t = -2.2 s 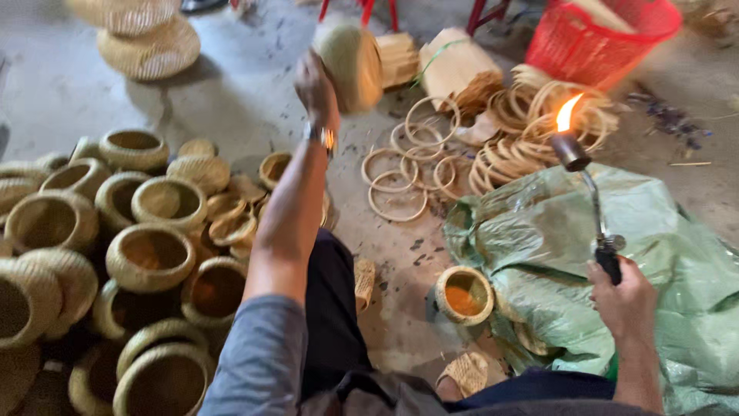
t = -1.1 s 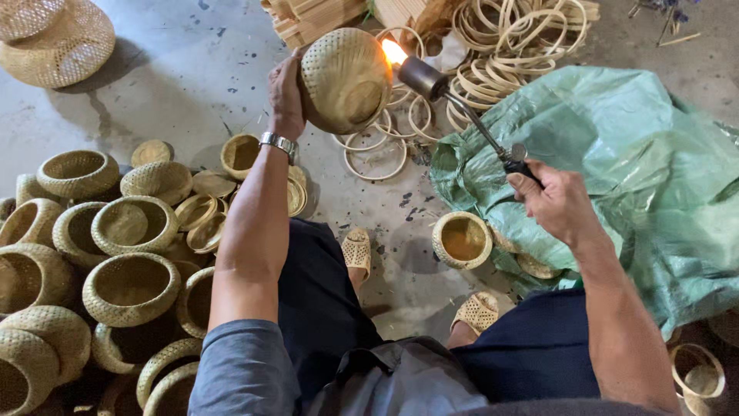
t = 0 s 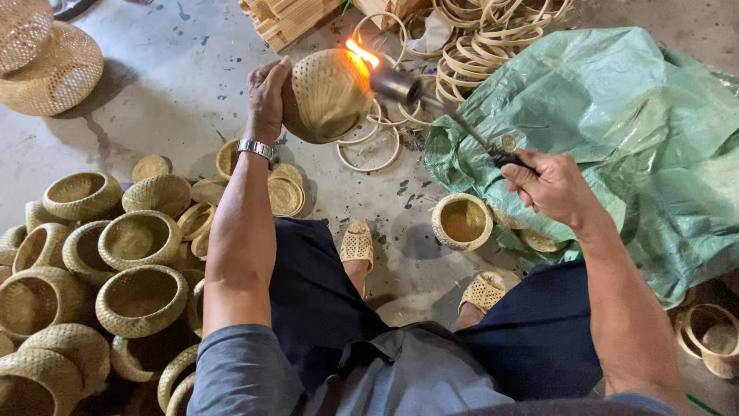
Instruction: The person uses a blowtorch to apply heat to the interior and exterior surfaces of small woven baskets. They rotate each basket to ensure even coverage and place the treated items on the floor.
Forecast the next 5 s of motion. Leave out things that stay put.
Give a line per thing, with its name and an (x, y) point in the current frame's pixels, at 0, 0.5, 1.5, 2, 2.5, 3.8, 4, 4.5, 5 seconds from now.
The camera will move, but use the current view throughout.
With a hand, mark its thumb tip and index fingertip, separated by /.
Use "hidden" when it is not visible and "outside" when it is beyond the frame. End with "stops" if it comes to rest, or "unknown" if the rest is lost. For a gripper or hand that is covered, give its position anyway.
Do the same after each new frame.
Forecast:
gas blowtorch with black handle: (456, 119) (458, 125) (427, 127) (436, 126) (463, 118) (455, 111) (468, 112) (468, 107) (519, 73)
small round woven basket: (327, 96) (331, 107) (336, 77) (319, 59) (327, 59) (341, 99) (348, 94) (359, 86) (452, 128)
left hand: (285, 62)/(289, 83) (301, 75)/(300, 86) (316, 81)/(322, 68) (278, 60)/(288, 45) (278, 62)/(288, 37) (316, 81)/(328, 72) (349, 117)/(350, 92) (368, 131)/(373, 126) (461, 177)/(480, 162)
right hand: (504, 172)/(501, 177) (500, 176)/(500, 182) (482, 174)/(483, 163) (484, 175)/(484, 167) (502, 166)/(504, 180) (521, 160)/(518, 172) (515, 162)/(517, 178) (505, 156)/(507, 153) (500, 137)/(519, 149)

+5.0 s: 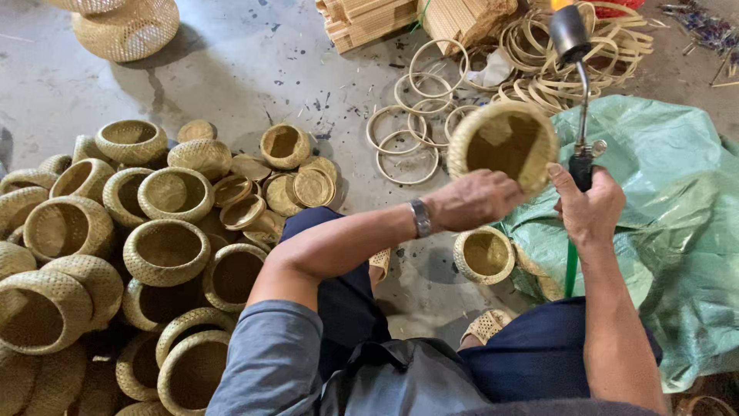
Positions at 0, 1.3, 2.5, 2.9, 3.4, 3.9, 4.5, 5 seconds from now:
gas blowtorch with black handle: (583, 110) (562, 120) (524, 117) (512, 135) (576, 111) (631, 99) (581, 103) (540, 138)
small round woven basket: (503, 150) (500, 178) (435, 74) (434, 67) (440, 56) (531, 143) (480, 137) (431, 75)
left hand: (502, 200)/(524, 189) (474, 157)/(480, 154) (421, 105)/(408, 57) (417, 97)/(406, 51) (419, 95)/(409, 44) (487, 166)/(491, 122) (455, 127)/(453, 113) (414, 92)/(401, 58)
right hand: (552, 168)/(566, 183) (570, 177)/(574, 178) (547, 184)/(554, 174) (544, 189)/(552, 179) (564, 175)/(563, 185) (576, 160)/(580, 175) (571, 169)/(576, 171) (561, 192)/(567, 181)

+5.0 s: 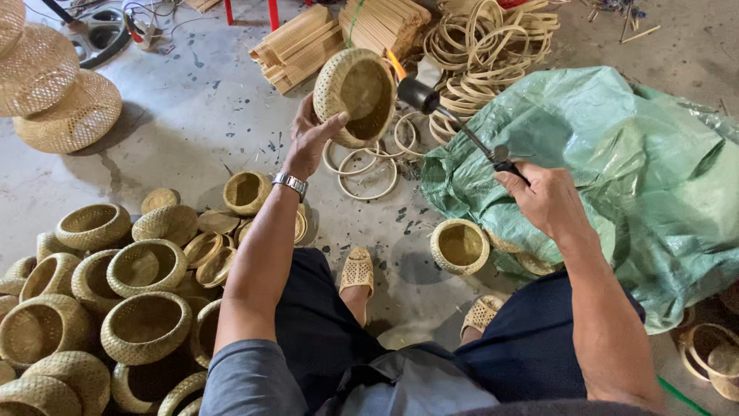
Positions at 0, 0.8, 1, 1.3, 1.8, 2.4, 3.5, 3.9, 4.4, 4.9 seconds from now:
gas blowtorch with black handle: (464, 131) (436, 133) (434, 135) (443, 126) (443, 140) (508, 67) (457, 124) (430, 144) (441, 126) (448, 127)
small round woven basket: (356, 97) (331, 62) (316, 61) (325, 70) (336, 85) (372, 94) (433, 207) (361, 105) (344, 83) (345, 97)
left hand: (342, 116)/(325, 88) (339, 113)/(286, 63) (314, 100)/(277, 64) (310, 101)/(287, 71) (318, 107)/(301, 80) (333, 108)/(342, 102) (402, 174)/(419, 184) (342, 119)/(332, 91) (350, 124)/(297, 73) (338, 121)/(299, 87)
right hand: (495, 174)/(500, 163) (472, 173)/(474, 171) (471, 176)/(471, 175) (477, 170)/(481, 167) (478, 170)/(480, 158) (500, 131)/(504, 141) (473, 176)/(479, 179) (477, 176)/(476, 170) (470, 168)/(477, 167) (481, 166)/(490, 169)

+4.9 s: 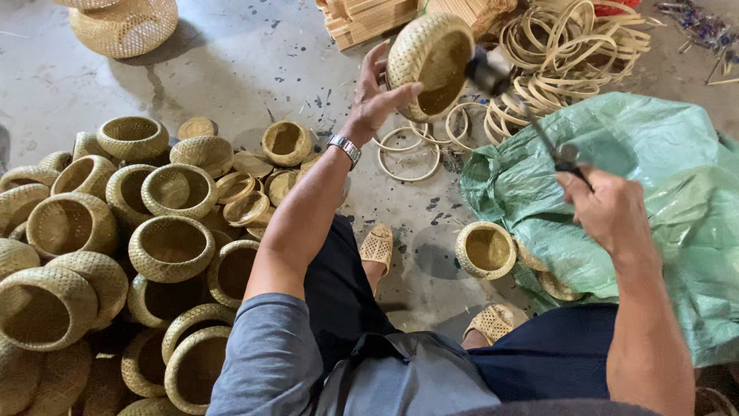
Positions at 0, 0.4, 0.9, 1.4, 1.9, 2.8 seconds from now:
gas blowtorch with black handle: (535, 127) (533, 120) (535, 102) (568, 126) (547, 138) (572, 130)
small round woven basket: (431, 67) (415, 39) (444, 88) (497, 222) (508, 225) (464, 121)
left hand: (417, 91)/(384, 43) (391, 61)/(374, 41) (415, 79)/(411, 73) (494, 179)/(495, 173) (508, 171)/(514, 187) (455, 152)/(458, 132)
right hand: (560, 178)/(566, 184) (566, 175)/(564, 185) (570, 157)/(567, 167) (562, 191)/(573, 200) (560, 201)/(554, 199) (581, 181)/(575, 194)

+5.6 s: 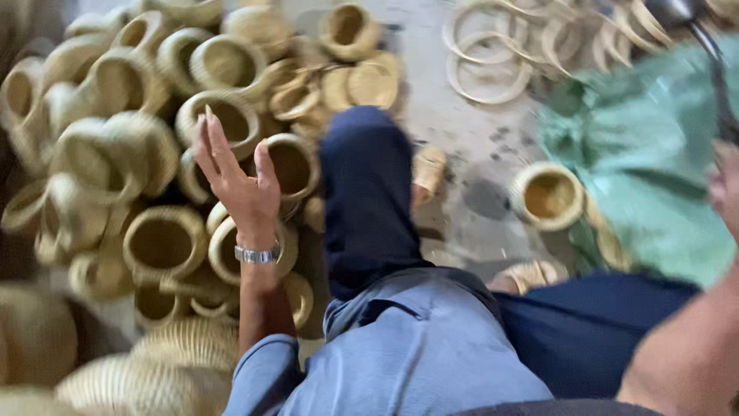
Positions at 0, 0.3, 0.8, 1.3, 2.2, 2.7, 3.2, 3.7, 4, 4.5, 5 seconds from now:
gas blowtorch with black handle: hidden outside outside outside (666, 70) (625, 58) (695, 22) (655, 15) (615, 33) outside outside
small round woven basket: (547, 196) (547, 196) (536, 186) (543, 90) outside outside outside outside outside outside (580, 118)
left hand: (268, 146)/(218, 119) (537, 176)/(555, 127) (527, 190)/(493, 175) (520, 109)/(516, 101) outside outside outside outside outside (579, 41)/outside (575, 53)/(594, 29)

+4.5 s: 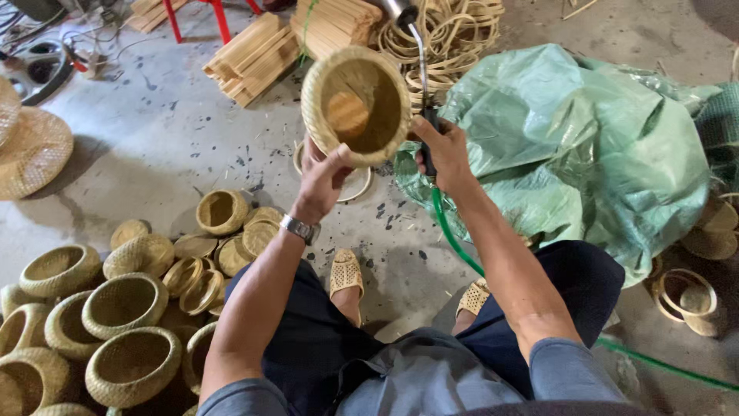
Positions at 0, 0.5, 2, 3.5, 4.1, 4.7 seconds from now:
gas blowtorch with black handle: (423, 75) (399, 91) (365, 126) (361, 153) (371, 130) (391, 116)
small round woven basket: (356, 106) (389, 182) (259, 93) (292, 128) (289, 149) (372, 188)
left hand: (343, 149)/(329, 113) (352, 154)/(359, 136) (267, 129)/(220, 101) (279, 123)/(259, 110) (248, 135)/(255, 137) (350, 143)/(359, 154)
right hand: (417, 120)/(417, 130) (414, 159)/(428, 151) (409, 161)/(412, 156) (393, 175)/(401, 167) (425, 161)/(424, 161) (403, 163)/(411, 171)

